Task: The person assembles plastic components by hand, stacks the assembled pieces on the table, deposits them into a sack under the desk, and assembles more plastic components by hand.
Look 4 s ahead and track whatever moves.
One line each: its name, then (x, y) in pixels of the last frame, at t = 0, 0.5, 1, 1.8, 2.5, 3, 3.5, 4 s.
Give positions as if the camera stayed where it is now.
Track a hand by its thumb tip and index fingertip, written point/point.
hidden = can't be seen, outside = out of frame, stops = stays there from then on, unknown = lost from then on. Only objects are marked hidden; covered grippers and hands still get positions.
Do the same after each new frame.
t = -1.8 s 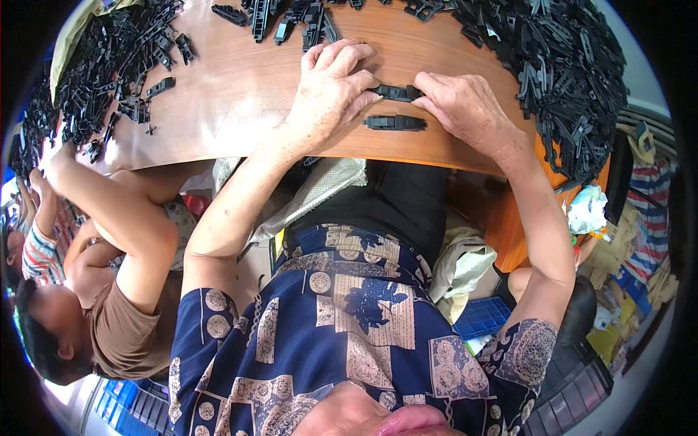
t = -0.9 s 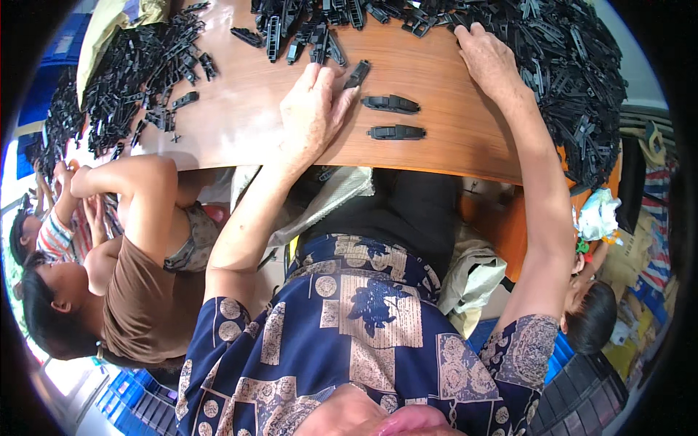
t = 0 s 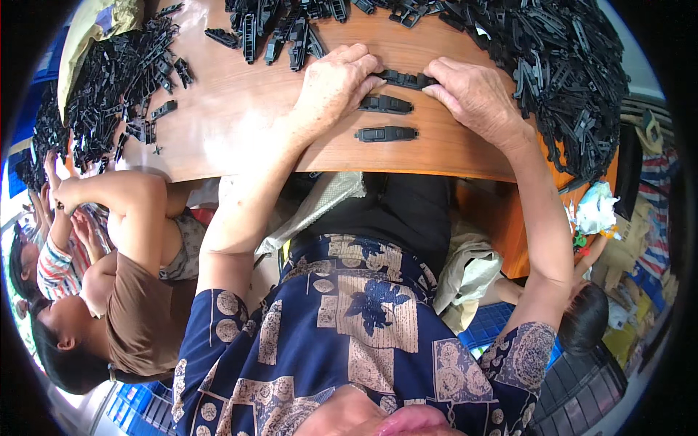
long black plastic clip: (399, 78) (388, 75) (392, 93) stops
long black plastic clip: hidden hidden (290, 42) (323, 64) (383, 71) (366, 61) (373, 66) (381, 74)
long black plastic clip: hidden hidden hidden (324, 32) (324, 32) (324, 32) (324, 32) (351, 34)
small black plastic cap: hidden hidden hidden (432, 39) (424, 73) (409, 66) hidden hidden
left hand: (379, 81)/(374, 68) (379, 85)/(379, 73) (310, 59)/(294, 48) (310, 55)/(319, 37) (380, 69)/(381, 48) (368, 75)/(363, 60) (363, 68)/(363, 54) (335, 38)/(345, 25)
right hand: (431, 84)/(437, 75) (411, 86)/(422, 75) (422, 22)/(405, 12) (426, 45)/(433, 38) (419, 82)/(428, 73) (411, 72)/(420, 59) (381, 66)/(397, 53) (418, 26)/(412, 17)

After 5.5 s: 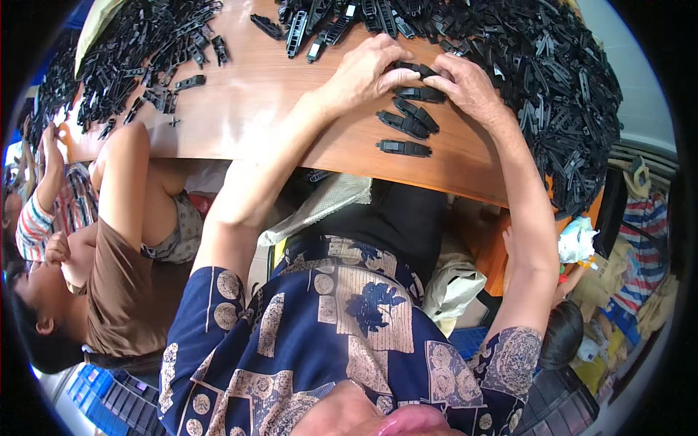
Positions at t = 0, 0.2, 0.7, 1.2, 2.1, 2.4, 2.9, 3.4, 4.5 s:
black plastic clip assembly: (404, 147) (413, 147) (306, 186) hidden hidden hidden hidden hidden hidden
black plastic clip assembly: (404, 124) (421, 129) (310, 172) hidden hidden hidden hidden hidden hidden
long black plastic clip: (417, 114) (420, 112) (305, 166) hidden hidden hidden hidden hidden hidden
long black plastic clip: (420, 95) (416, 103) (291, 164) hidden hidden hidden hidden hidden hidden
long black plastic clip: (412, 70) (416, 83) (304, 131) hidden hidden hidden hidden hidden hidden
long black plastic clip: hidden hidden hidden hidden (344, 73) (355, 85) (387, 126) (381, 120) (377, 125)
small black plastic cap: hidden hidden hidden hidden (442, 62) (437, 86) (443, 118) (438, 127) (394, 123)
left hand: (412, 81)/(409, 58) (413, 153)/(425, 114) (310, 193)/(304, 163) (304, 33)/(272, 9) (324, 60)/(313, 48) (349, 96)/(343, 84) (372, 127)/(375, 120) (362, 119)/(355, 100) (364, 131)/(365, 118)
right hand: (430, 79)/(437, 75) (434, 93)/(436, 85) (328, 142)/(332, 133) (395, 118)/(395, 112) (448, 67)/(449, 62) (438, 89)/(447, 83) (446, 126)/(443, 112) (449, 129)/(435, 114) (391, 131)/(400, 120)

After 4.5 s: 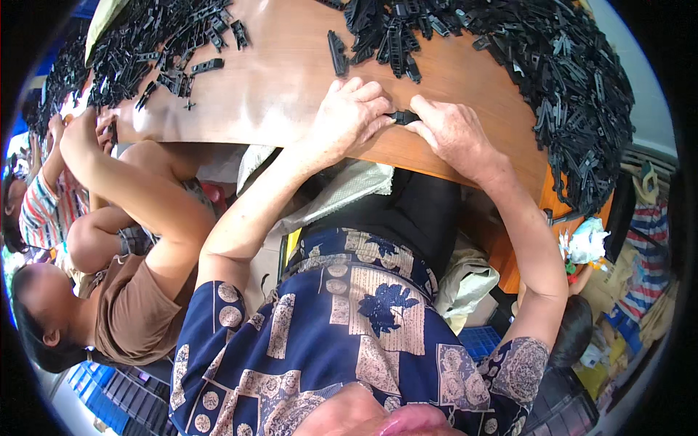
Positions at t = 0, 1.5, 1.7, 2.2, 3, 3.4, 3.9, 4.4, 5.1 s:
long black plastic clip: (399, 117) (406, 132) (406, 132) (406, 132) (406, 132) (406, 132) (406, 132) (406, 132) hidden
long black plastic clip: hidden hidden hidden hidden (420, 88) (426, 93) (430, 101) (428, 92) hidden
small black plastic cap: hidden (462, 99) (437, 112) hidden hidden hidden hidden hidden hidden
small black plastic cap: hidden hidden hidden hidden (469, 88) (468, 99) (454, 107) hidden hidden
left hand: (384, 123)/(384, 110) (402, 119)/(404, 101) (400, 119)/(398, 103) (403, 124)/(395, 107) (409, 99)/(417, 82) (410, 95)/(409, 80) (416, 103)/(415, 88) (422, 106)/(419, 81) (316, 141)/(312, 116)
right hand: (411, 124)/(419, 113) (458, 107)/(463, 96) (434, 117)/(438, 109) (416, 120)/(432, 115) (473, 86)/(467, 76) (468, 103)/(474, 94) (456, 111)/(460, 104) (435, 98)/(444, 94) (349, 153)/(359, 143)

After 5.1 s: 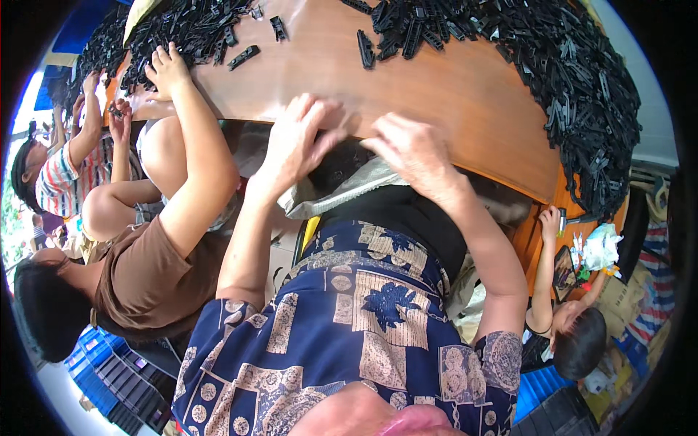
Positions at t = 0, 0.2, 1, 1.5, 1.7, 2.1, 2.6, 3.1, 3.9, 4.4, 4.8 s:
long black plastic clip: (365, 49) (361, 56) (415, 99) (414, 101) (416, 102) (423, 107) (419, 103) (425, 106) stops
long black plastic clip: hidden hidden hidden hidden hidden hidden hidden hidden (423, 99) (438, 104) (442, 111)
small black plastic cap: hidden hidden (490, 80) (495, 77) (495, 83) (478, 117) (442, 117) hidden hidden hidden hidden
small black plastic cap: hidden hidden hidden (483, 69) (483, 69) (483, 69) (483, 69) (483, 69) (480, 96) (460, 100) (458, 106)
left hand: (338, 132)/(336, 108) (342, 58)/(363, 44) (399, 123)/(401, 114) (389, 109)/(395, 88) (394, 109)/(398, 96) (403, 114)/(401, 98) (404, 115)/(403, 100) (406, 106)/(400, 94) (409, 91)/(408, 79) (426, 103)/(424, 92) (434, 137)/(427, 106)
right hand: (369, 144)/(378, 136) (459, 100)/(461, 96) (500, 88)/(495, 74) (501, 80)/(493, 65) (493, 97)/(493, 86) (474, 123)/(477, 113) (444, 124)/(454, 116) (439, 102)/(444, 93) (480, 101)/(482, 89) (464, 104)/(464, 94) (469, 107)/(470, 102)

